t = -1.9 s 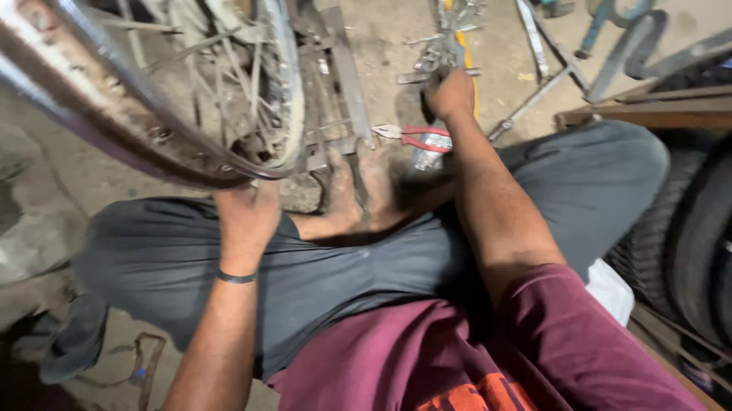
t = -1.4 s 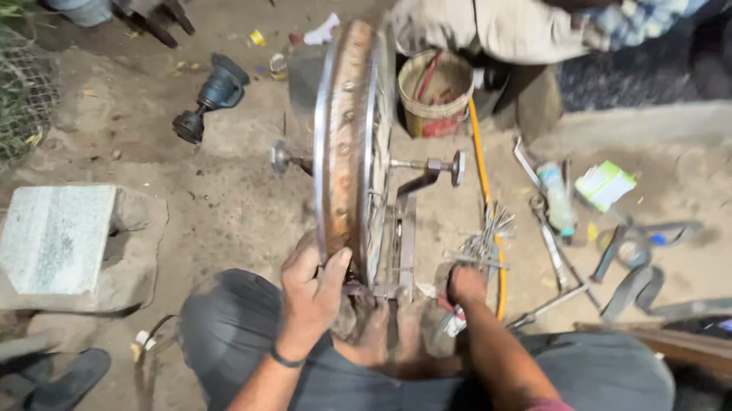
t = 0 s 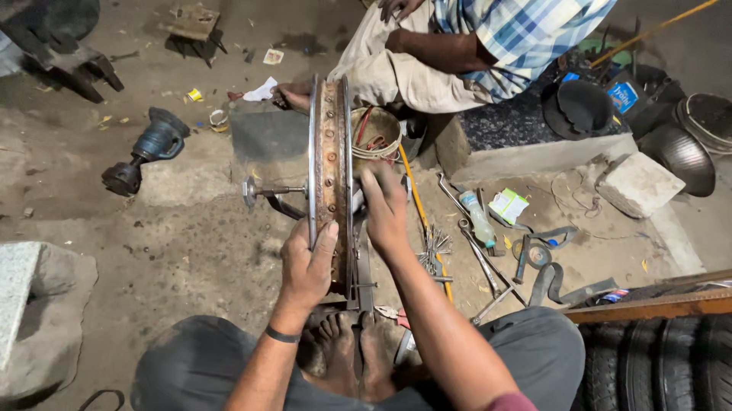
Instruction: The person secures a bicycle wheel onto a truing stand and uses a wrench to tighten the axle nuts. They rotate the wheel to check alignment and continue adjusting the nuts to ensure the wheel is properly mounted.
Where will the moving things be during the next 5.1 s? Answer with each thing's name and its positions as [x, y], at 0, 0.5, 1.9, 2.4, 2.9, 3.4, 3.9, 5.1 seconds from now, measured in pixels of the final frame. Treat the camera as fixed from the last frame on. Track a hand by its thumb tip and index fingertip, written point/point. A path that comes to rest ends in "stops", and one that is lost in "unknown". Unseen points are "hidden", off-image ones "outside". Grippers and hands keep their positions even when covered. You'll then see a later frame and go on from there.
rusty spoked wheel: [331, 183] [329, 180] [332, 178] [333, 179] [330, 176] [322, 178] stops
small flat metal wrench: [360, 196] hidden [373, 216] [373, 245] [375, 237] [353, 166] [370, 218] [351, 171]
left hand: [332, 225]/[335, 213] [331, 224]/[330, 219] [333, 223]/[330, 213] [336, 217]/[342, 206] [334, 218]/[336, 205] [322, 226]/[329, 215] [306, 217]/[307, 213] [315, 234]/[308, 241]
right hand: [362, 174]/[359, 178] [350, 172]/[362, 177] [374, 212]/[385, 200] [368, 236]/[381, 235] [380, 213]/[381, 210] [342, 184]/[351, 169] [379, 214]/[375, 205] [335, 186]/[344, 162]

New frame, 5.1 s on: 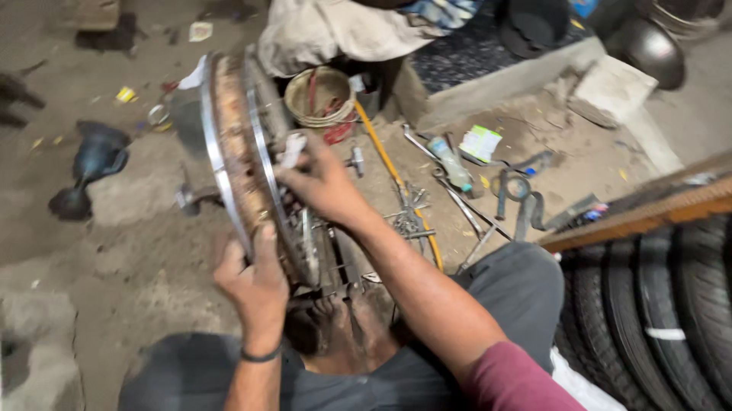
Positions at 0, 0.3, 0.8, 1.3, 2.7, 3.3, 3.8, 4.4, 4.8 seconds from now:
rusty spoked wheel: [254, 166] [263, 166] [268, 166] [266, 169] [257, 166] [261, 170] [254, 168] [260, 171] [272, 165]
small flat metal wrench: [293, 152] [325, 199] [319, 187] [318, 180] [323, 220] [323, 221] [318, 209] [310, 190] [311, 191]
left hand: [267, 230]/[264, 237] [274, 225]/[270, 220] [283, 221]/[277, 218] [281, 220]/[273, 222] [271, 228]/[269, 228] [271, 217]/[269, 227] [266, 216]/[263, 222] [279, 224]/[274, 230] [286, 225]/[280, 225]
right hand: [278, 173]/[283, 143] [320, 196]/[323, 177] [314, 191]/[315, 180] [317, 192]/[320, 177] [309, 227]/[319, 223] [305, 222]/[325, 231] [299, 221]/[309, 240] [312, 196]/[311, 179] [309, 193]/[311, 180]

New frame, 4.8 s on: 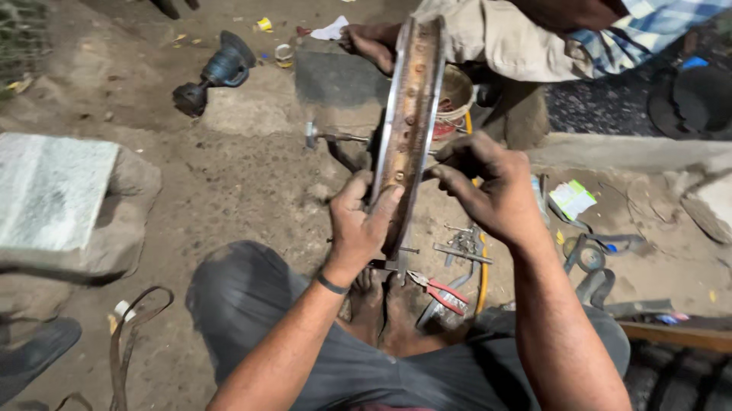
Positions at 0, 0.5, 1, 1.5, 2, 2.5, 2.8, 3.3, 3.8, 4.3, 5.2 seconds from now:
rusty spoked wheel: [408, 131] [399, 130] [399, 128] [404, 129] [399, 132] [391, 130] [387, 134] [446, 151] [440, 154] [445, 154] [445, 145]
small flat metal wrench: [437, 169] [429, 157] [426, 172] [424, 201] [425, 207] [413, 203] [413, 226] [448, 218] [433, 212] hidden hidden
metal truing stand: [395, 242] [395, 242] [395, 242] [395, 242] [395, 242] [395, 242] [395, 242] [429, 248] [411, 249] stops
left hand: [395, 190]/[388, 187] [389, 188]/[379, 193] [388, 186]/[374, 193] [392, 198]/[378, 205] [385, 205]/[373, 212] [374, 209]/[371, 209] [371, 195]/[371, 189] [398, 202]/[390, 202] [393, 212]/[388, 203] [405, 206]/[383, 218] [400, 207]/[387, 213]
right hand: [435, 170]/[442, 158] [418, 175]/[430, 138] [412, 192]/[437, 160] [410, 211]/[445, 202] [410, 216]/[430, 201] [416, 210]/[430, 199] [424, 232]/[425, 235] [436, 224]/[444, 220] [429, 227]/[442, 211] [424, 222]/[430, 213] [425, 225]/[451, 220]

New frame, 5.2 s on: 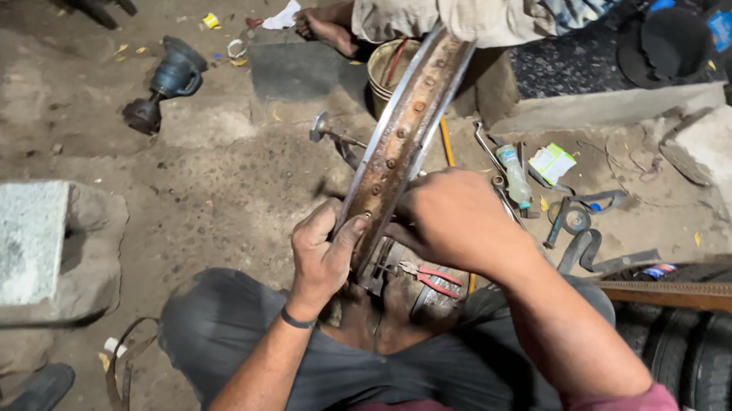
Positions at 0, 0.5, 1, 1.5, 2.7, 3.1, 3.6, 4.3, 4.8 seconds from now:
rusty spoked wheel: [403, 143] [403, 144] [393, 147] [389, 157] [402, 145] [401, 147] [398, 149] stops
small flat metal wrench: hidden hidden hidden hidden hidden hidden hidden [414, 188] [399, 201]
left hand: [365, 216]/[353, 223] [363, 204]/[351, 218] [356, 200]/[354, 202] [347, 198]/[347, 197] [369, 192]/[365, 197] [365, 196]/[367, 202] [364, 196]/[365, 196] [352, 195]/[332, 215] [353, 198]/[329, 223]
right hand: [395, 229]/[421, 219] [379, 233]/[389, 242] [380, 223]/[392, 233] [382, 219]/[398, 211] [375, 222]/[372, 247] [380, 221]/[391, 247] [394, 222]/[402, 225] [410, 198]/[419, 186] [377, 218]/[399, 213]

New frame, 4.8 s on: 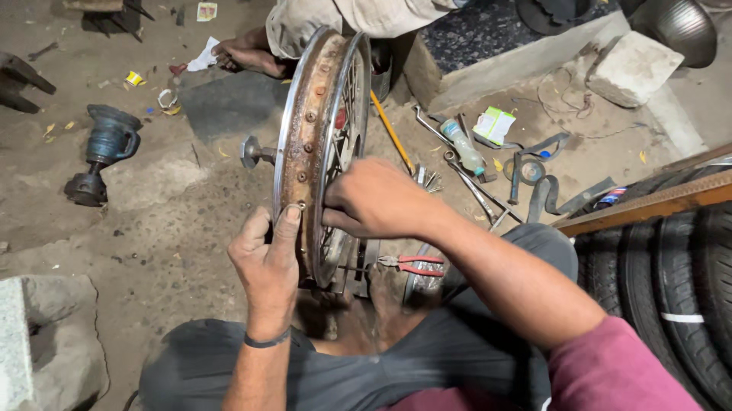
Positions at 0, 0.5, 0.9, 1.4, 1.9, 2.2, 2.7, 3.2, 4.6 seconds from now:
small flat metal wrench: [337, 201] [334, 213] [331, 222] [335, 220] [339, 213] [338, 209] [339, 207] [340, 206] hidden
left hand: [295, 210]/[280, 241] [293, 196]/[281, 229] [292, 206]/[297, 207] [296, 204]/[299, 206] [299, 205]/[290, 229] [299, 213]/[292, 229] [297, 214]/[296, 196] [299, 206]/[301, 195] [286, 194]/[293, 204]
right hand: [324, 224]/[346, 212] [317, 225]/[325, 238] [326, 219]/[339, 245] [329, 230]/[338, 216] [327, 213]/[336, 198] [349, 210]/[359, 197] [340, 207]/[349, 193] [344, 222]/[357, 210] [311, 227]/[316, 258]

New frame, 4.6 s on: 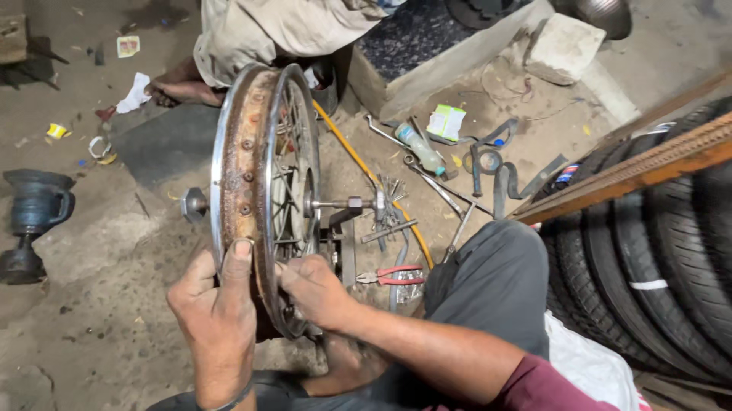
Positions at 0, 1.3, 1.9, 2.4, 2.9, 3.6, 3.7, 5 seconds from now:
rusty spoked wheel: [265, 194] [272, 201] [273, 200] [272, 196] [277, 202] [277, 211] [274, 213] [269, 260]
left hand: [241, 251]/[251, 257] [256, 262]/[256, 267] [259, 260]/[248, 294] [256, 254]/[245, 288] [260, 263]/[263, 273] [286, 146]/[270, 109] [290, 211]/[275, 169] [306, 324]/[258, 322]
right hand: [277, 271]/[290, 302] [291, 270]/[298, 253] [294, 273]/[310, 252] [294, 272]/[307, 270] [301, 272]/[310, 263] [365, 155]/[381, 160] [364, 157]/[380, 162] unknown

